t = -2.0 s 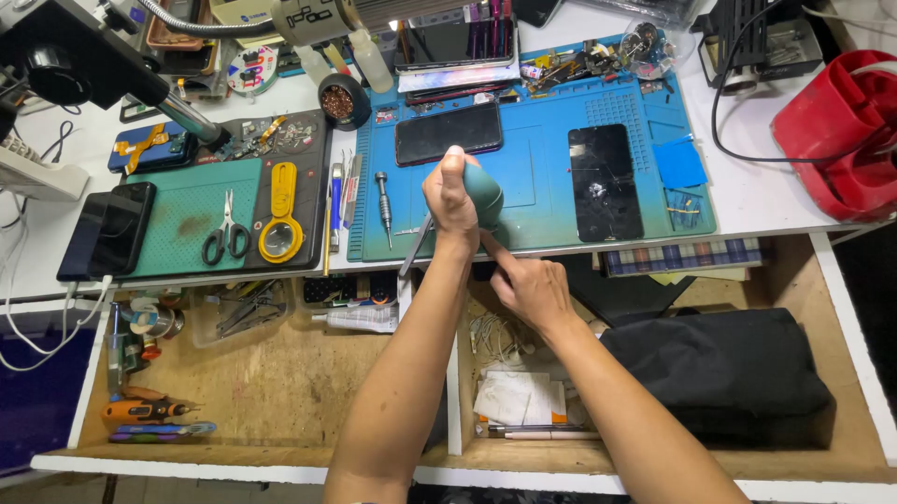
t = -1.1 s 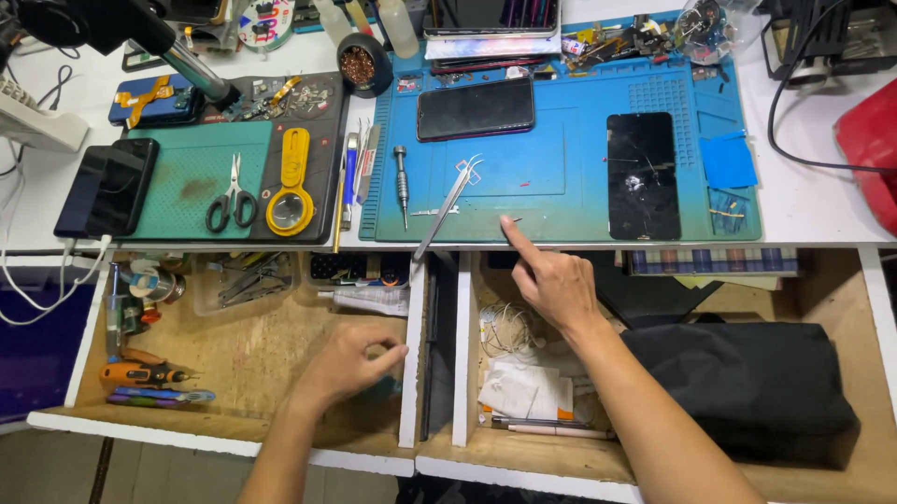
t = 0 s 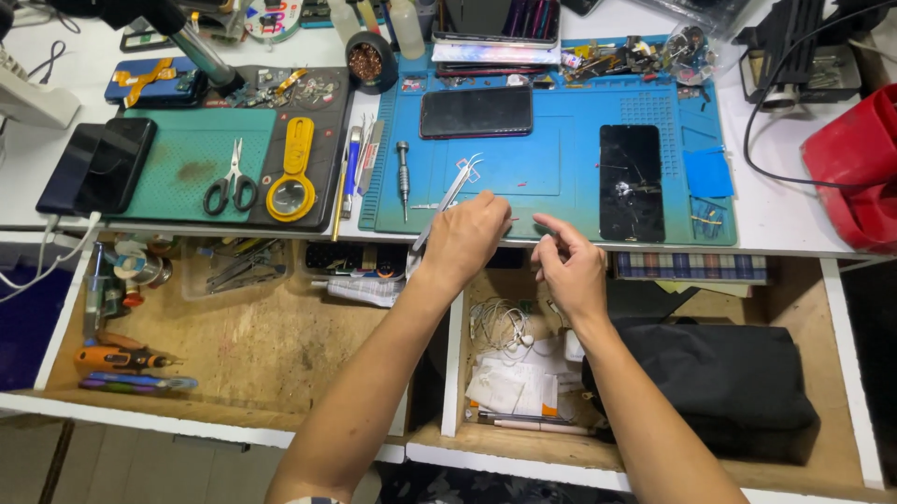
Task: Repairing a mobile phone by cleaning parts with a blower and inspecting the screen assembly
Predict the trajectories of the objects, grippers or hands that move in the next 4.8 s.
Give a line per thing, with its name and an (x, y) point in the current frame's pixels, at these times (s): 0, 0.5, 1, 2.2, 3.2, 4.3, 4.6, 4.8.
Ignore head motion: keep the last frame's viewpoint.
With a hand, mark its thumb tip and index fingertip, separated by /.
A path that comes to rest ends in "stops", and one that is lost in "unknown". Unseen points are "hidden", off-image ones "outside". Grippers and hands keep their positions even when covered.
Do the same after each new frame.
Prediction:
longer red phone side button: (513, 218) (513, 218) (511, 240) (520, 244) (516, 232) (512, 246) stops
left hand: (507, 217)/(499, 221) (490, 219)/(495, 219) (497, 244)/(492, 255) (509, 245)/(511, 249) (503, 232)/(503, 235) (487, 229)/(486, 234) stops
right hand: (546, 241)/(533, 217) (549, 239)/(534, 221) (533, 245)/(513, 240) (549, 231)/(518, 243) (625, 229)/(574, 303) (536, 239)/(524, 237) (524, 249)/(519, 249) (525, 246)/(518, 251)

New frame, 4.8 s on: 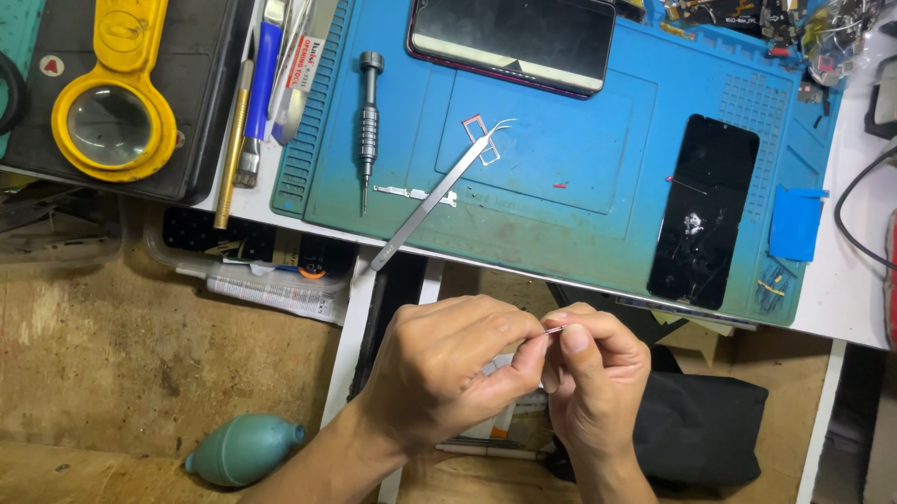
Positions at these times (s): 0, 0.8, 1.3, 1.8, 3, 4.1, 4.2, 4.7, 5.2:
left hand: (535, 324)/(534, 343) (542, 328)/(535, 341) (541, 332)/(540, 331) (541, 329)/(543, 327) (542, 334)/(545, 327) (542, 331)/(541, 328) (544, 331)/(544, 331) stops
right hand: (570, 330)/(551, 326) (577, 324)/(551, 334) (582, 326)/(556, 334) (582, 322)/(554, 330) (590, 327)/(562, 333) (591, 323)/(564, 335) (590, 323)/(564, 334) (587, 333)/(567, 339) (586, 340)/(566, 344)

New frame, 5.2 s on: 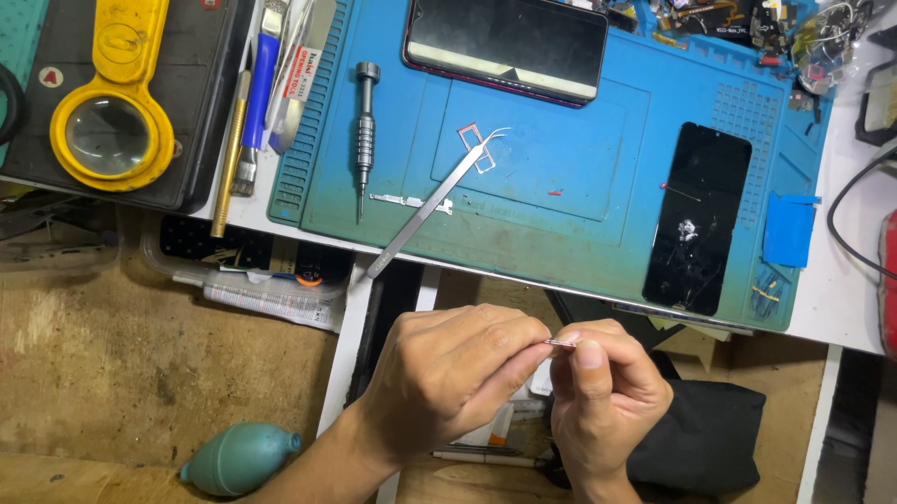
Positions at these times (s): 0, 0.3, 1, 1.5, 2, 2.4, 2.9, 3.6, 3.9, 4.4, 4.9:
longer red phone side button: (561, 344) (563, 345) (566, 341) (559, 329) (525, 242) (514, 240) hidden hidden hidden hidden hidden
left hand: (544, 341)/(540, 342) (540, 345)/(540, 342) (537, 341)/(547, 338) (552, 343)/(551, 337) (516, 252)/(514, 249) (488, 236)/(484, 237) (575, 217)/(573, 207) (567, 221)/(568, 215) (587, 221)/(601, 206) (571, 216)/(575, 212) (564, 208)/(572, 206)
right hand: (586, 345)/(566, 350) (586, 342)/(565, 348) (590, 336)/(567, 339) (587, 319)/(557, 315) (597, 282)/(575, 279) (599, 279)/(581, 267) stops

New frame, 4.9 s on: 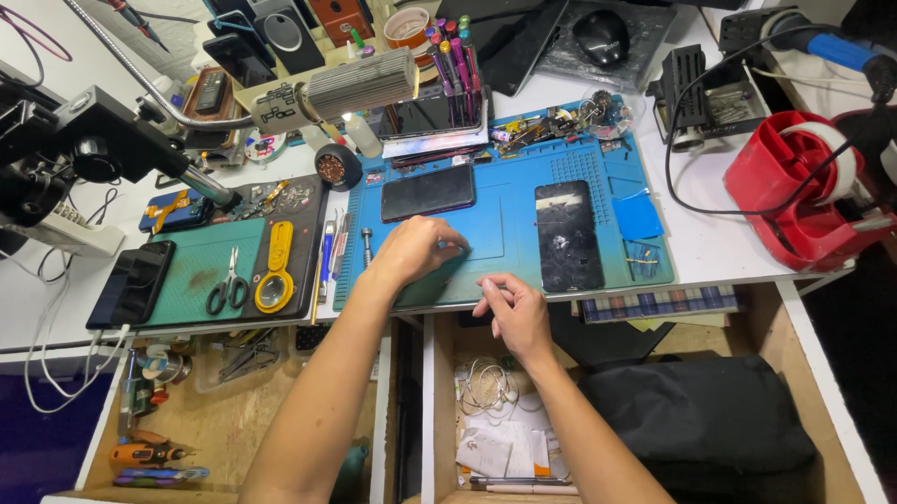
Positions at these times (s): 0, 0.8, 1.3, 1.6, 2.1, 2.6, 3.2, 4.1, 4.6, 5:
left hand: (456, 252)/(463, 250) (460, 255)/(458, 254) (461, 257)/(460, 256) (460, 258)/(459, 256) (458, 258)/(459, 256) (457, 259)/(457, 259) (459, 259)/(460, 260) (461, 259)/(459, 260) (461, 267)/(452, 272) (452, 292)/(440, 304)
right hand: (487, 284)/(478, 282) (487, 285)/(478, 284) (487, 286)/(478, 284) (486, 286)/(478, 285) (483, 285)/(476, 293) (484, 283)/(477, 295) (485, 282)/(477, 293) (485, 283)/(477, 294) (492, 280)/(480, 283) (471, 291)/(463, 297)

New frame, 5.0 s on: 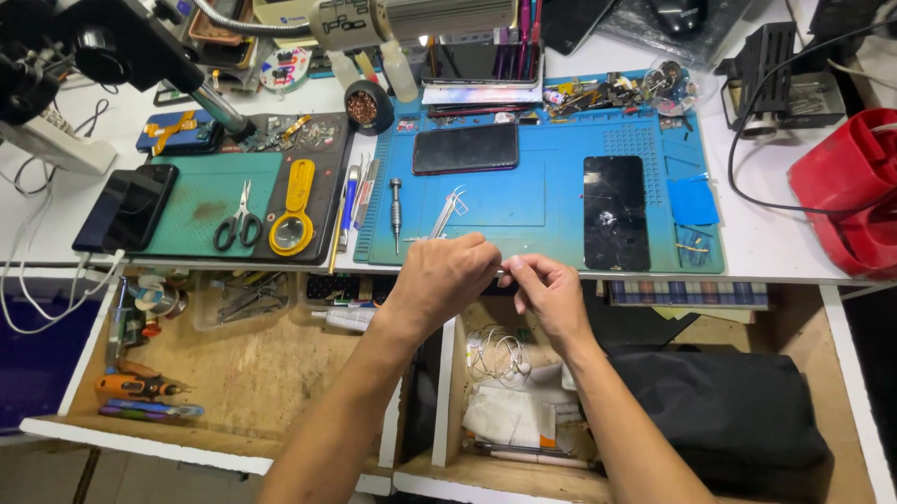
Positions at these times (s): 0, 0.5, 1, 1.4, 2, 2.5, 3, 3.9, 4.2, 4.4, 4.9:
shorter red phone side button: (502, 266) (501, 264) (484, 274) (480, 275) (483, 277) (483, 275) (485, 275) (497, 287) (493, 287) (487, 280) (486, 280)
left hand: (496, 258)/(482, 269) (489, 260)/(476, 275) (467, 265)/(463, 265) (455, 260)/(458, 262) (460, 259)/(460, 263) (458, 260)/(463, 260) (461, 262)/(467, 258) (480, 281)/(490, 274) (472, 274)/(479, 277) stops
right hand: (511, 259)/(501, 265) (511, 261)/(505, 267) (503, 279)/(499, 285) (502, 286)/(496, 288) (503, 286)/(499, 292) (502, 281)/(499, 294) (501, 283)/(498, 294) (503, 283)/(503, 292) (500, 282)/(498, 291) stops

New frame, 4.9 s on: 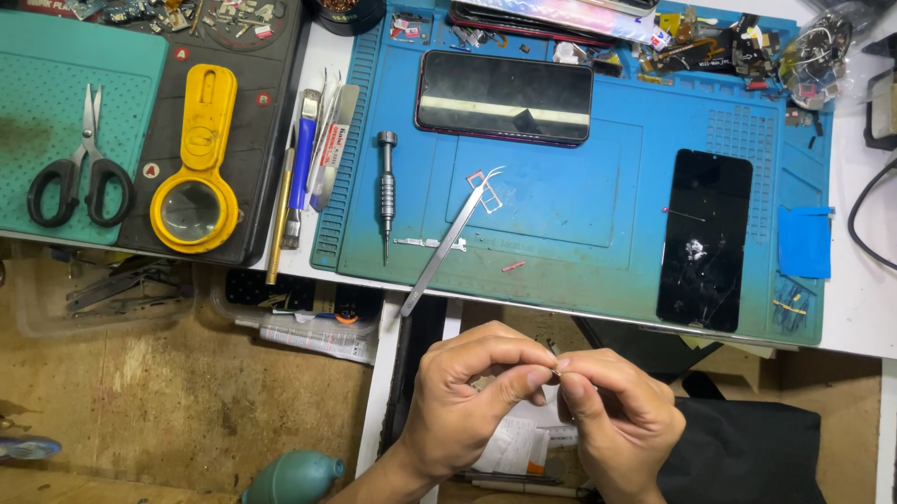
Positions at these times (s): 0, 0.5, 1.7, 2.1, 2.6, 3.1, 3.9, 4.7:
teal rubber air blower: (293, 477) (293, 477) (293, 477) (293, 477) (305, 467) (462, 320) (477, 312) (485, 321)
shorter red phone side button: (556, 372) (560, 369) hidden hidden hidden (538, 326) (525, 319) (526, 319)
left hand: (547, 370)/(553, 368) (543, 368)/(547, 361) (522, 339)/(524, 337) (463, 410)/(477, 391) outside/(342, 454) (369, 310)/(485, 333) (422, 278)/(473, 319) (434, 291)/(486, 321)
right hand: (568, 374)/(559, 368) (569, 362)/(572, 350) (583, 312)/(582, 310) (564, 312)/(564, 312) (551, 333)/(553, 332) (548, 331)/(548, 328) (531, 328)/(529, 326) (532, 325)/(530, 322)

